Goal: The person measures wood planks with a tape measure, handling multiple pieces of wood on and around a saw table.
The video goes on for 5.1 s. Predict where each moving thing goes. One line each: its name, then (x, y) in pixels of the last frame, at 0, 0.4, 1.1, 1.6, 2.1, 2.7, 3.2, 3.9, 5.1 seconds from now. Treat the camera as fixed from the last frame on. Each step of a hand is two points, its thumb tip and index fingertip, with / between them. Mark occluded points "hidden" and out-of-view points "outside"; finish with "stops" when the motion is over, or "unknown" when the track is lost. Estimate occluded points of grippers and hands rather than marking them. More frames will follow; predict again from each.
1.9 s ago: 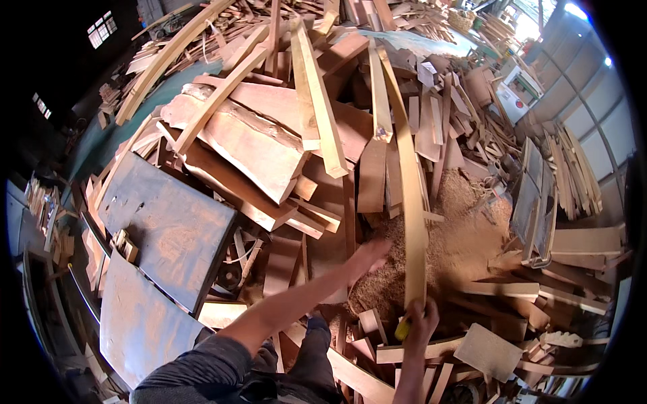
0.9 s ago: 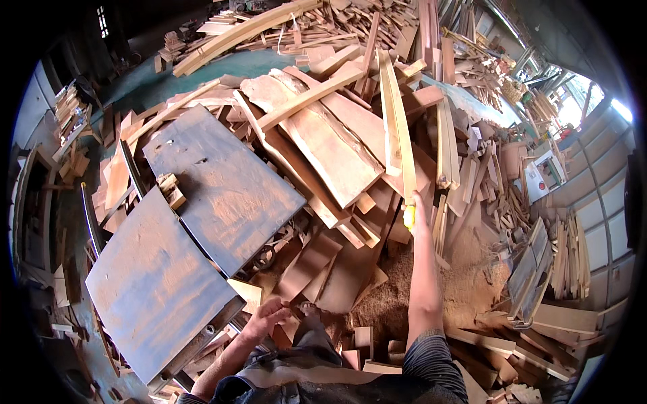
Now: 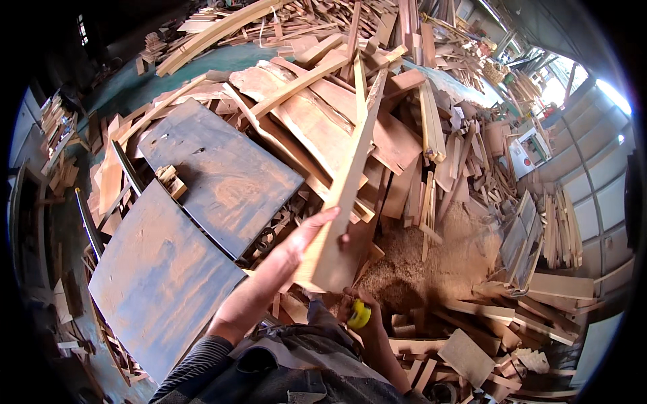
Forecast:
yellow tape measure: (359, 315) (333, 263) (321, 222) (306, 214) (253, 287) (280, 315) (290, 315) (292, 310) (401, 335)
long pale wood plank: (349, 180) (299, 206) (224, 283) (217, 282) (212, 300) (206, 294) (206, 294) (222, 279) (231, 254)
left hand: (336, 209)/(348, 215) (227, 325)/(218, 308) (173, 343)/(168, 335) (174, 340)/(168, 330) (196, 333)/(175, 318) (262, 308)/(261, 300) (275, 310)/(275, 296) (213, 312)/(202, 300) (198, 242)/(208, 236)
right hand: (363, 294)/(350, 295) (330, 238)/(320, 241) (312, 202)/(306, 206) (293, 197)/(293, 205) (234, 273)/(238, 275) (246, 303)/(249, 280) (256, 303)/(257, 285) (265, 298)/(264, 295) (403, 313)/(399, 318)

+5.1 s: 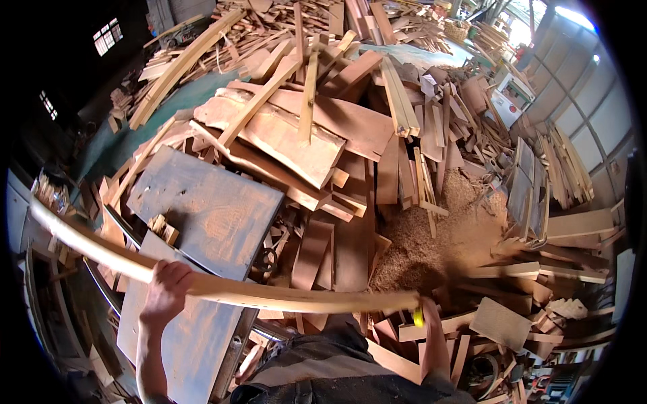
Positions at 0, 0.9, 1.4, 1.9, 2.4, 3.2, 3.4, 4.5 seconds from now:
yellow tape measure: (419, 318) (417, 282) (415, 253) (397, 137) (312, 166) (325, 317) (326, 328) (282, 215)
long pale wood plank: (217, 289) (437, 210) (415, 146) (394, 94) (388, 96) stops
long pale wood plank with dark knots: (308, 96) (308, 96) (308, 96) (308, 96) (301, 101) (296, 169) (284, 177) (250, 296)
left hand: (185, 286)/(191, 278) (406, 166)/(413, 154) (289, 321)/(289, 318) (279, 324)/(276, 318) (280, 332)/(277, 328) (302, 262)/(298, 258) (299, 281)/(275, 264) (249, 384)/(236, 363)
right hand: (415, 296)/(412, 302) (432, 327)/(438, 324) (416, 226)/(434, 218) (392, 112)/(403, 109) (303, 143)/(306, 154) (305, 298)/(304, 297) (299, 321)/(296, 317) (261, 198)/(264, 201)

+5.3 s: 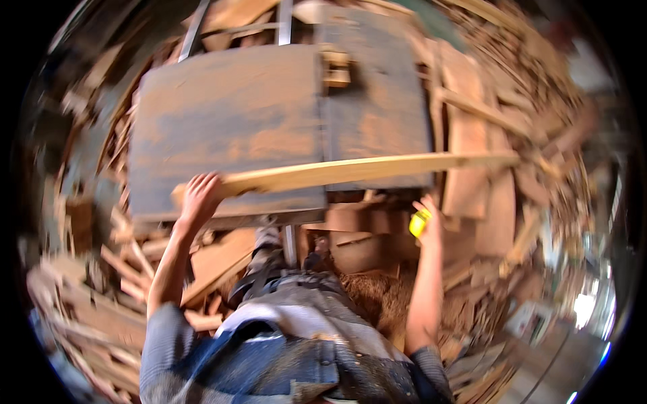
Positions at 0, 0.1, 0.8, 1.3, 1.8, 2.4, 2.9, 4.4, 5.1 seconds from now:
yellow tape measure: (419, 223) (413, 208) (335, 234) (411, 248) (418, 235) (403, 233) (364, 235) (373, 228) (386, 231)
long pale wood plank with dark knots: (349, 170) (357, 177) (306, 172) (276, 190) (276, 190) (254, 202) (221, 195) (230, 212) (228, 211)
left hand: (220, 195)/(219, 179) (216, 206)/(219, 193) (113, 203)/(113, 182) (260, 217)/(259, 186) (256, 214)/(253, 183) (236, 222)/(223, 199) (252, 221)/(244, 195) (274, 225)/(267, 204) (253, 218)/(252, 205)
right hand: (428, 200)/(425, 195) (426, 184)/(420, 183) (316, 214)/(316, 213) (421, 227)/(420, 228) (424, 217)/(428, 214) (407, 216)/(409, 205) (368, 215)/(369, 203) (366, 201)/(363, 197) (367, 213)/(371, 191)

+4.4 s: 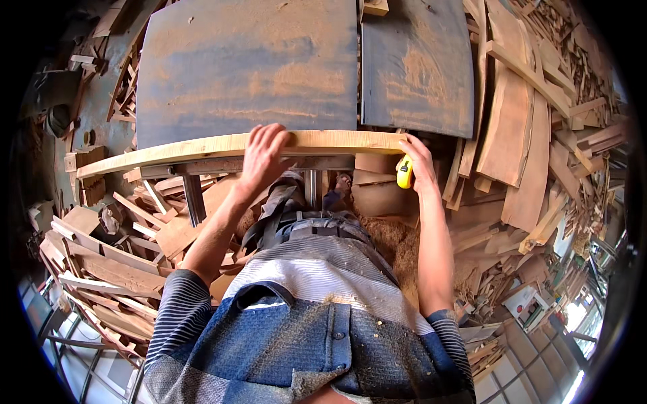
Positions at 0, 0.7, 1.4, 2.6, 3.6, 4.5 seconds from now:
yellow tape measure: (405, 173) (420, 179) (406, 181) (372, 214) (372, 220) (366, 236)
long pale wood plank with dark knots: (248, 143) (246, 142) (242, 141) (236, 132) stops
left hand: (296, 158)/(289, 133) (271, 150)/(271, 135) (279, 162)/(272, 130) (362, 203)/(360, 187) (366, 206)/(362, 191) (362, 234)/(367, 223)
right hand: (401, 141)/(398, 137) (403, 154)/(408, 131) (397, 160)/(402, 138) (363, 172)/(354, 162) (360, 174)/(355, 161) (360, 198)/(353, 171)

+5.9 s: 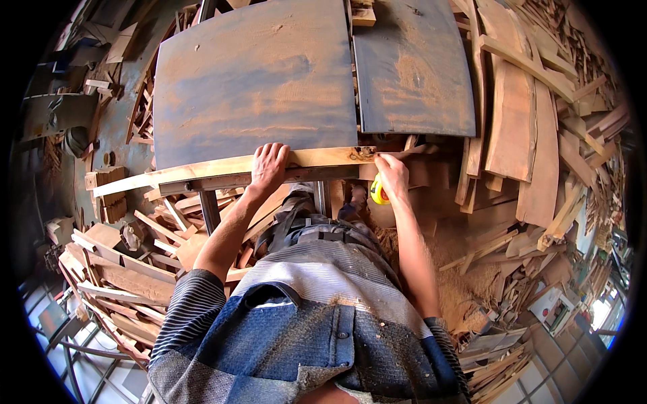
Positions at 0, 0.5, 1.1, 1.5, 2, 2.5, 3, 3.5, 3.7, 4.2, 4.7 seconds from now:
yellow tape measure: (379, 190) (382, 240) (385, 251) (386, 258) (388, 266) (384, 249) (375, 163) (372, 185) (375, 193) (373, 200) (443, 203)
long pale wood plank with dark knots: (238, 165) (237, 150) (233, 92) (232, 65) (232, 48) (231, 75) (232, 141) (235, 176) (239, 178) (256, 170) (246, 142)
left hand: (301, 170)/(286, 149) (301, 150)/(293, 128) (297, 79)/(291, 62) (297, 47)/(290, 32) (302, 33)/(295, 17) (303, 62)/(294, 44) (305, 140)/(298, 123) (305, 182)/(299, 165) (259, 176)/(238, 167) (179, 174)/(184, 180) (199, 161)/(201, 157)
right hand: (377, 158)/(382, 155) (385, 214)/(385, 216) (390, 232)/(394, 236) (393, 240)/(394, 243) (393, 243)/(394, 244) (381, 234)/(380, 233) (365, 137)/(377, 134) (354, 166)/(360, 158) (357, 171)/(364, 163) (356, 179)/(372, 152) (429, 184)/(439, 159)

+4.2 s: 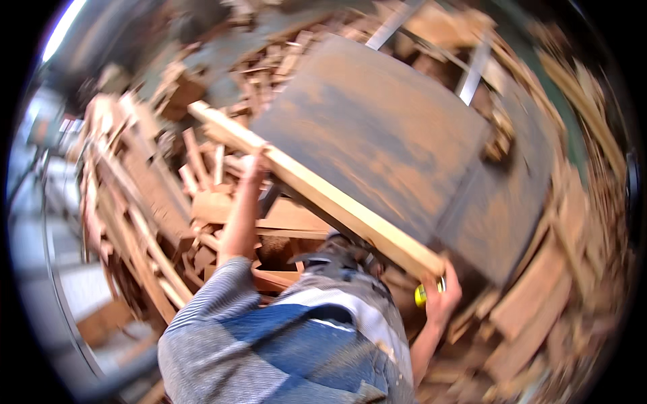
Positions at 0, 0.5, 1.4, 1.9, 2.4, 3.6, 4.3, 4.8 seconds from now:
yellow tape measure: (423, 294) (452, 321) (424, 356) (423, 359) (405, 361) (322, 337) (333, 304) (386, 302)
long pale wood plank with dark knots: (313, 190) (307, 167) (330, 177) (329, 177) (332, 183) (502, 367) (480, 356) (495, 352)
left hand: (266, 149)/(265, 156) (303, 160)/(302, 156) (344, 173)/(356, 194) (348, 175)/(361, 196) (354, 175)/(377, 187) (525, 374)/(517, 373) (495, 367)/(493, 363) (483, 346)/(487, 339)
right hand: (424, 273)/(443, 260) (452, 302)/(470, 288) (428, 353)/(434, 352) (429, 352)/(437, 347) (422, 355)/(434, 352) (342, 332)/(343, 325) (359, 297)/(354, 283) (414, 302)/(408, 275)

